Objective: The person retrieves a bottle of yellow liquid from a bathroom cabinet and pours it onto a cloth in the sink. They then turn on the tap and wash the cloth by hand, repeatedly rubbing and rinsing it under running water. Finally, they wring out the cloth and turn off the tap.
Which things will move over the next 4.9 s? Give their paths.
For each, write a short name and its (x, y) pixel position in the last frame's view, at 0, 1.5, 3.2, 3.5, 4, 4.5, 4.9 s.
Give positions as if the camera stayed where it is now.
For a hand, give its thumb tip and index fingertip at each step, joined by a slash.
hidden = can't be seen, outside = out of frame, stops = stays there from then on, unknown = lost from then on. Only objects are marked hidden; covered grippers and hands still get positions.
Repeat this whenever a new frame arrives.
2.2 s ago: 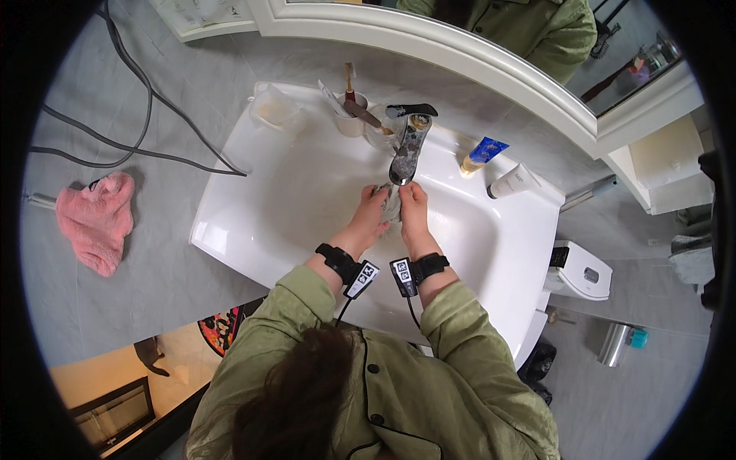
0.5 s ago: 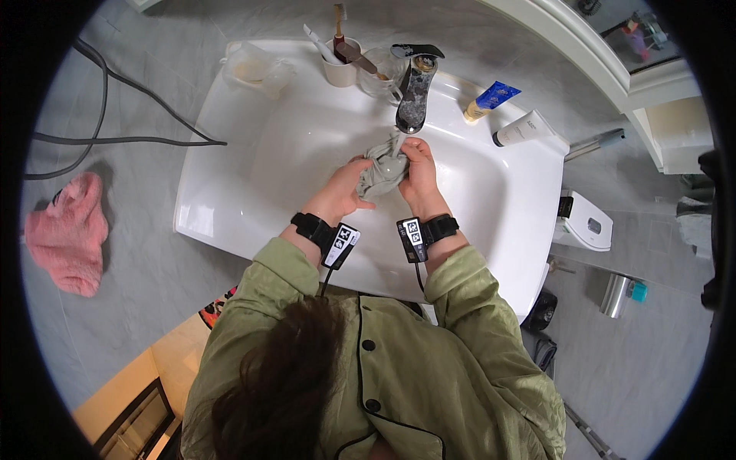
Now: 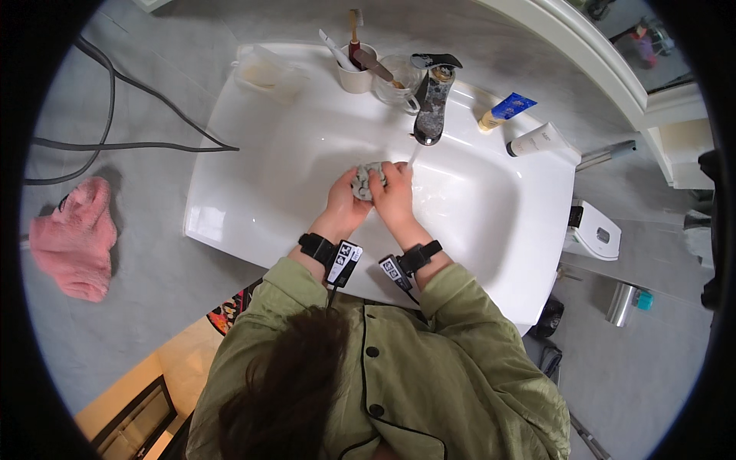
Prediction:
pale green underwear cloth: (366, 182) (345, 177) (333, 181) (338, 179) (336, 191) (385, 184) (408, 166)
left hand: (351, 169)/(367, 166) (331, 163)/(343, 170) (328, 161)/(333, 163) (328, 164)/(334, 166) (333, 177)/(346, 176) (379, 179)/(384, 173) (398, 151)/(394, 137)
right hand: (374, 173)/(380, 169) (350, 145)/(355, 150) (347, 150)/(346, 161) (343, 143)/(346, 149) (332, 162)/(342, 168) (395, 169)/(390, 170) (423, 158)/(421, 149)

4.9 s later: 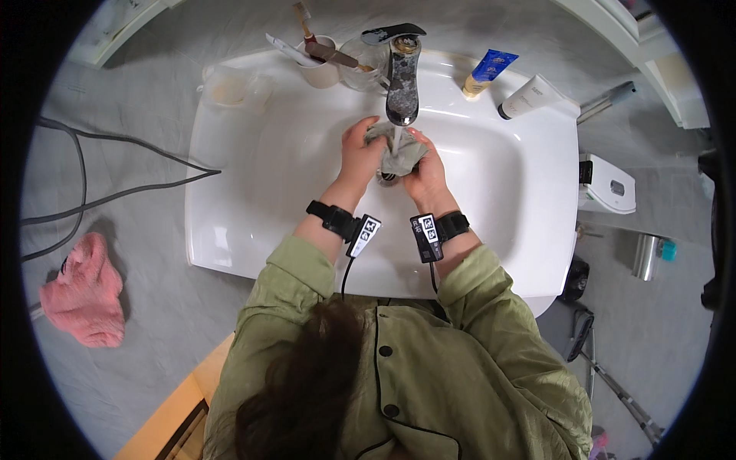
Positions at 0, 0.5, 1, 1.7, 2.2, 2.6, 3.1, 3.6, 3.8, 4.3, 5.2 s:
pale green underwear cloth: (398, 151) (396, 163) (379, 173) (396, 164) (391, 158) (387, 153) (397, 152) (399, 166) (400, 153) stops
left hand: (383, 137)/(377, 123) (370, 139)/(384, 138) (378, 145)/(380, 144) (397, 146)/(399, 137) (400, 141)/(400, 132) (376, 141)/(386, 137) (397, 154)/(382, 117) (391, 153)/(384, 127) (392, 147)/(384, 123) (387, 136)/(386, 122) (381, 134)/(379, 129)
right hand: (411, 140)/(408, 130) (412, 135)/(405, 127) (396, 146)/(382, 135) (400, 124)/(377, 132) (395, 127)/(381, 131) (409, 129)/(396, 120) (412, 134)/(383, 133) (408, 134)/(384, 132) (406, 121)/(381, 121) (396, 124)/(382, 130) (412, 142)/(410, 126)

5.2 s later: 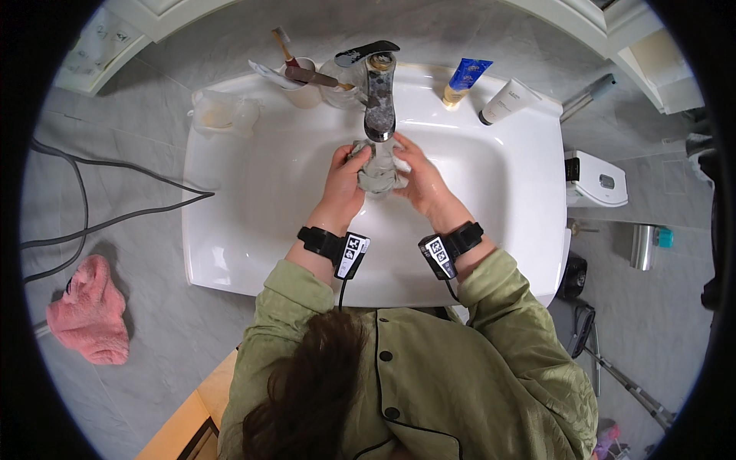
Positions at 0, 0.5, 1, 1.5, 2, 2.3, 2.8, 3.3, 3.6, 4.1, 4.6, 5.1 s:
pale green underwear cloth: (379, 169) (377, 172) (371, 171) (376, 171) (367, 173) (372, 170) (371, 158) (371, 178) (373, 176) (375, 181) (395, 183) (382, 160)
left hand: (365, 150)/(363, 144) (349, 144)/(360, 143) (362, 160)/(357, 153) (376, 163)/(370, 150) (363, 147)/(364, 149) (382, 165)/(374, 154) (373, 155)/(366, 143) (367, 148)/(368, 151) (357, 158)/(363, 151) (367, 172)/(374, 166) (378, 165)/(386, 164) (369, 151)/(380, 142)
right hand: (394, 155)/(393, 140) (392, 146)/(385, 141) (385, 143)/(369, 150) (394, 143)/(362, 147) (373, 152)/(351, 155) (374, 146)/(353, 148) (370, 148)/(356, 150) (373, 156)/(361, 161) (384, 151)/(382, 149) (369, 162)/(377, 159) (391, 146)/(386, 146) (413, 126)/(409, 101)

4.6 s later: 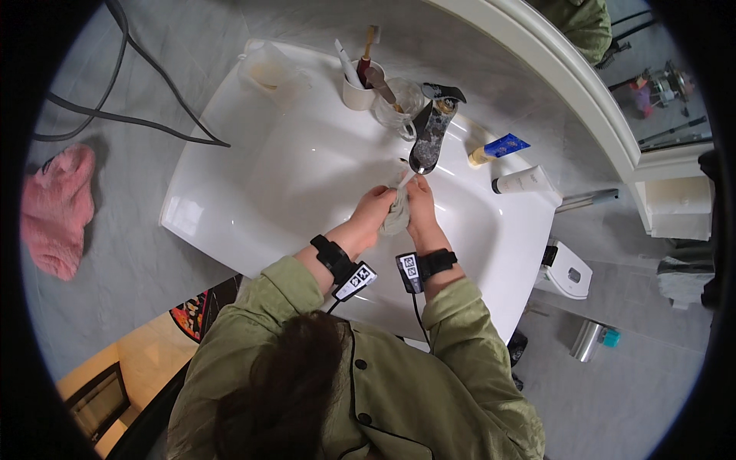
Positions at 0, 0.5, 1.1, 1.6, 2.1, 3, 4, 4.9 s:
pale green underwear cloth: (397, 210) (399, 186) (363, 184) (352, 219) (354, 222) (373, 215) (377, 222) (402, 204)
left hand: (390, 189)/(396, 190) (392, 173)/(403, 170) (360, 173)/(361, 163) (359, 226)/(364, 218) (370, 223)/(377, 208) (376, 217)/(388, 187) (286, 119)/(313, 131) (372, 188)/(393, 180)
right hand: (407, 177)/(402, 175) (444, 170)/(451, 147) (391, 181)/(384, 167) (370, 195)/(350, 187) (372, 194)/(350, 186) (372, 198)/(361, 192) (489, 237)/(484, 234) (472, 184)/(470, 176)

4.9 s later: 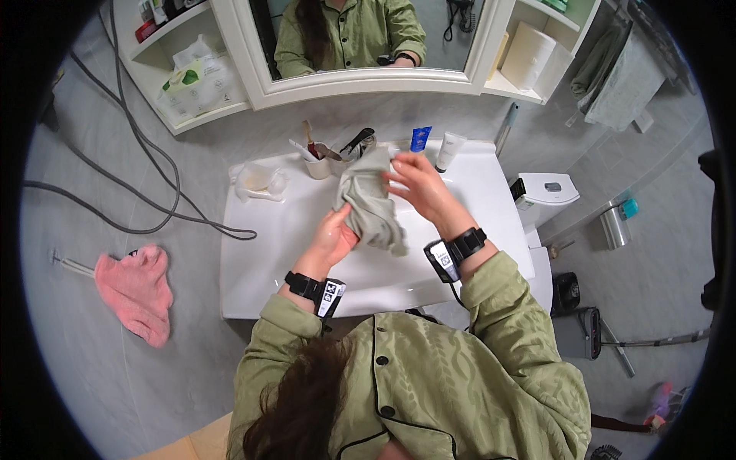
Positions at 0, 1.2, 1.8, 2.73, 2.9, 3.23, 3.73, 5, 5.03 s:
pale green underwear cloth: (373, 202) (368, 225) (346, 227) (356, 243) (361, 242) (385, 250) (384, 230) (383, 220) (382, 220)
left hand: (351, 204)/(362, 196) (304, 221)/(304, 213) (324, 199)/(336, 191) (344, 211)/(367, 216) (346, 211)/(369, 213) (356, 217)/(364, 234) (383, 231)/(388, 238) (339, 222)/(363, 215) (331, 221)/(356, 208)
right hand: (397, 165)/(397, 164) (434, 186)/(428, 189) (376, 225)/(380, 195) (377, 232)/(372, 225) (380, 250)/(384, 253) (421, 221)/(416, 226) (426, 195)/(398, 197) (425, 188)/(398, 189) (425, 188)/(399, 188)

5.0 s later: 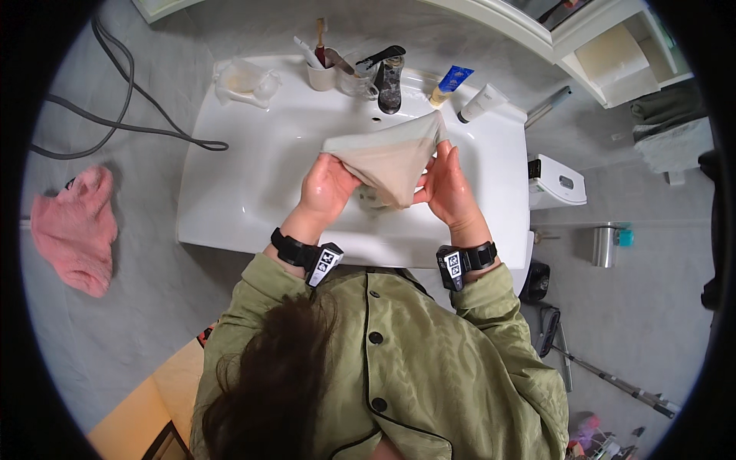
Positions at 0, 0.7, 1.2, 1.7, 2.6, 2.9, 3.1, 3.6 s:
pale green underwear cloth: (389, 161) (390, 168) (371, 171) (380, 169) (399, 166) (431, 162) (416, 179) (404, 185)
left hand: (323, 147)/(358, 138) (323, 132)/(378, 147) (314, 124)/(365, 141) (321, 123)/(368, 150) (342, 119)/(388, 142) (379, 116)/(419, 143) (403, 141)/(414, 166) (382, 154)/(384, 173)
right hand: (455, 142)/(419, 128) (460, 141)/(420, 135) (440, 158)/(393, 159) (456, 156)/(410, 144) (478, 143)/(430, 132) (505, 144)/(460, 132) (458, 154)/(439, 156) (429, 169)/(425, 175)

